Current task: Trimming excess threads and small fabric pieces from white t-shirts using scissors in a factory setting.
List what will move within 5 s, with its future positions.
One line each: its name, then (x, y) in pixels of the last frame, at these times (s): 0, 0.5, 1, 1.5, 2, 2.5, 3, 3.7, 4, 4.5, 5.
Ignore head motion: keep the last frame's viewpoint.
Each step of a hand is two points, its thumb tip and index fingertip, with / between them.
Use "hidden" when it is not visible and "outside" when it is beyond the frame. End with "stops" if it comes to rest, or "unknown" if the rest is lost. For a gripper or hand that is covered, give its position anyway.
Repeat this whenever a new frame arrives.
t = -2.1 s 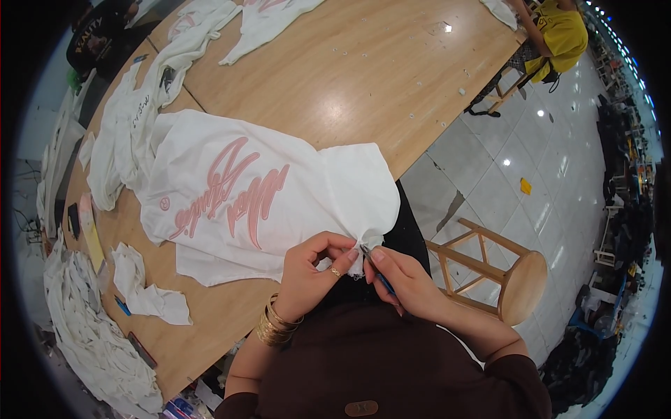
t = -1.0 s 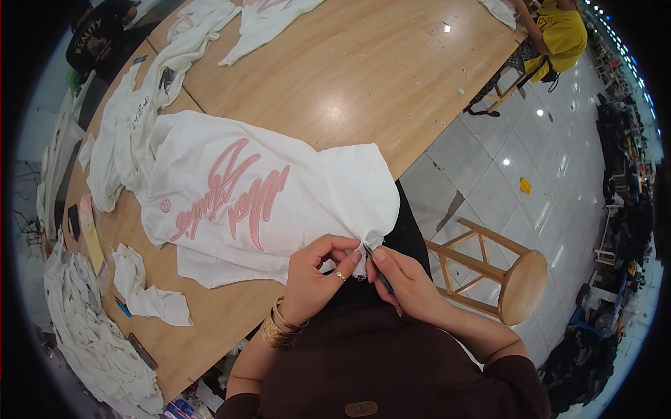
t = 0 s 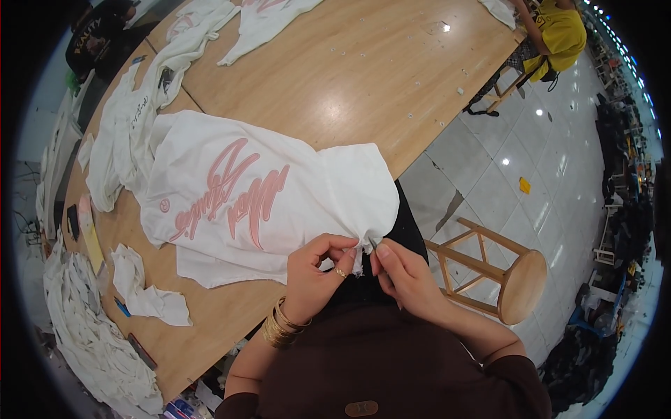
blue-handled thread snips: (377, 257) (378, 267) (387, 254) (392, 241) (398, 242) (383, 269) (373, 260) (371, 253) (379, 251) (375, 256) (373, 248)
right hand: (384, 244)/(380, 270) (379, 247)/(373, 274) (383, 234)/(379, 259) (373, 239)/(378, 228) (379, 236)/(383, 229) (383, 251)/(376, 256) (375, 258)/(372, 265) (368, 256)/(375, 254) (380, 247)/(381, 255) (377, 250)/(378, 271) (375, 249)/(376, 253)

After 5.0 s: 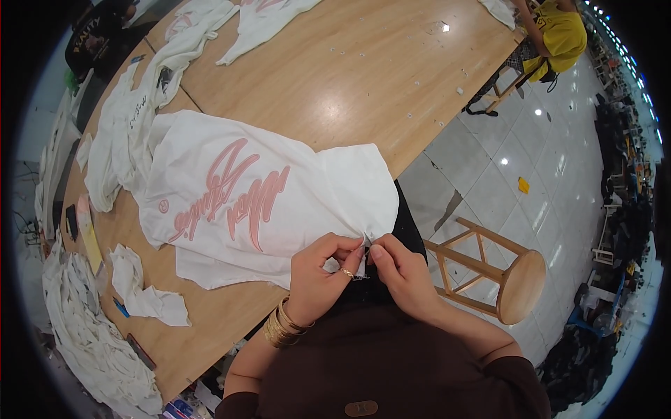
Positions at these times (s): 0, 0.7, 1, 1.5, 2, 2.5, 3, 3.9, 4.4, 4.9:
blue-handled thread snips: (372, 249) (381, 263) (375, 251) (380, 262) (383, 266) (379, 262) (375, 252) stops
right hand: (374, 250)/(375, 254) (385, 247)/(377, 270) (379, 244)/(376, 267) (383, 251)/(378, 274) (383, 248)/(378, 272) (380, 244)/(376, 268) (379, 244)/(378, 268) (378, 248)/(380, 274) (382, 246)/(379, 270) (377, 248)/(381, 268)

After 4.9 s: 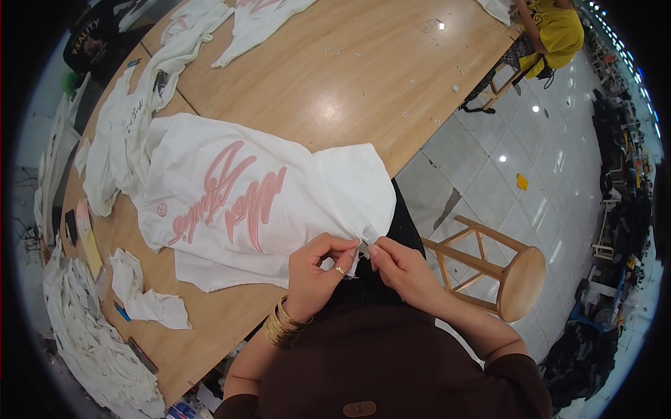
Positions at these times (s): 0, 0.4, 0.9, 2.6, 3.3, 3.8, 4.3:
blue-handled thread snips: (370, 249) (378, 244) hidden (365, 250) (386, 241) (385, 251) (388, 239)

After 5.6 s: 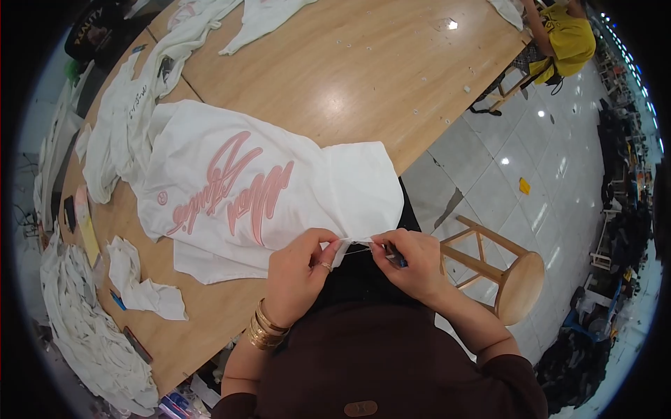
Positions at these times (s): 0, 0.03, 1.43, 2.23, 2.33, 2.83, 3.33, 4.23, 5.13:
blue-handled thread snips: (394, 253) (394, 254) (375, 279) (375, 274) (375, 274) (373, 273) (372, 273) stops
left hand: (332, 243)/(327, 239) (333, 245)/(329, 243) (336, 242)/(338, 242) (338, 244)/(341, 242) (339, 244)/(342, 243) (337, 246)/(340, 244) (345, 249)/(338, 248) stops
right hand: (375, 246)/(378, 241) (375, 247)/(378, 241) (377, 241)/(363, 282) (374, 241)/(364, 278) (374, 241)/(365, 279) (370, 241)/(365, 277) (370, 241)/(362, 280) stops

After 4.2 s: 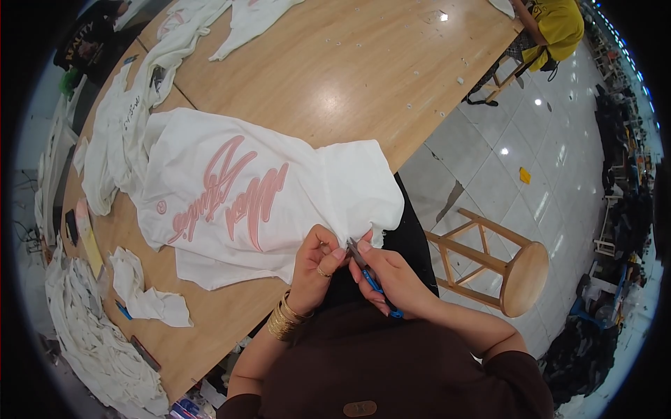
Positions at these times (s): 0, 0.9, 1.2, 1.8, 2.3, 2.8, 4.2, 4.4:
white t-shirt with pink lettering: (269, 196) (270, 195) (270, 196) (268, 196) (269, 196) (262, 192) (121, 41) (100, 63)
blue-handled thread snips: (368, 274) (370, 277) (371, 275) (368, 273) (366, 272) (386, 244) hidden hidden
left hand: (340, 248)/(333, 248) (339, 249)/(335, 250) (342, 251)/(335, 250) (348, 246)/(340, 239) (344, 248)/(340, 249) (321, 243)/(322, 243) unknown
right hand: (364, 242)/(357, 280) (364, 243)/(360, 282) (365, 241)/(361, 280) (363, 239)/(359, 273) (362, 243)/(356, 277) (364, 247)/(372, 220) unknown

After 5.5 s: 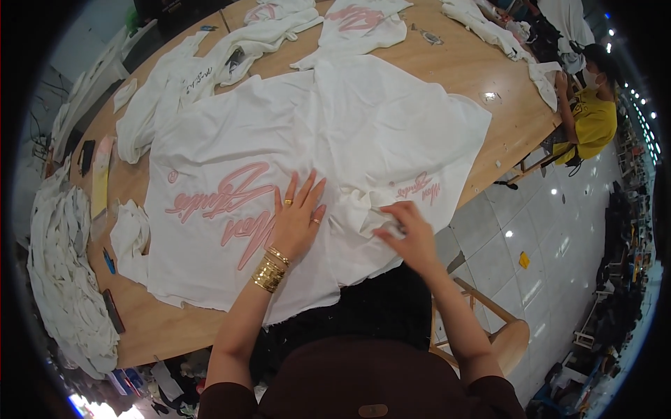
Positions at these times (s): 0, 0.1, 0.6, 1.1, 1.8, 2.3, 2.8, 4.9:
blue-handled thread snips: (399, 225) (368, 228) (399, 210) (374, 220) (385, 255) (359, 289) stops
left hand: (322, 206)/(322, 180) (329, 203)/(329, 177) (322, 193)/(320, 166) (330, 198)/(328, 170) (338, 262)/(328, 255) (332, 268)/(329, 266) (333, 269)/(332, 269) unknown
right hand: (379, 228)/(388, 210) (361, 236)/(367, 214) (390, 215)/(395, 197) (373, 224)/(368, 201) (379, 256)/(379, 247) (358, 268)/(346, 290) (353, 269)/(343, 294) (354, 273)/(346, 297)

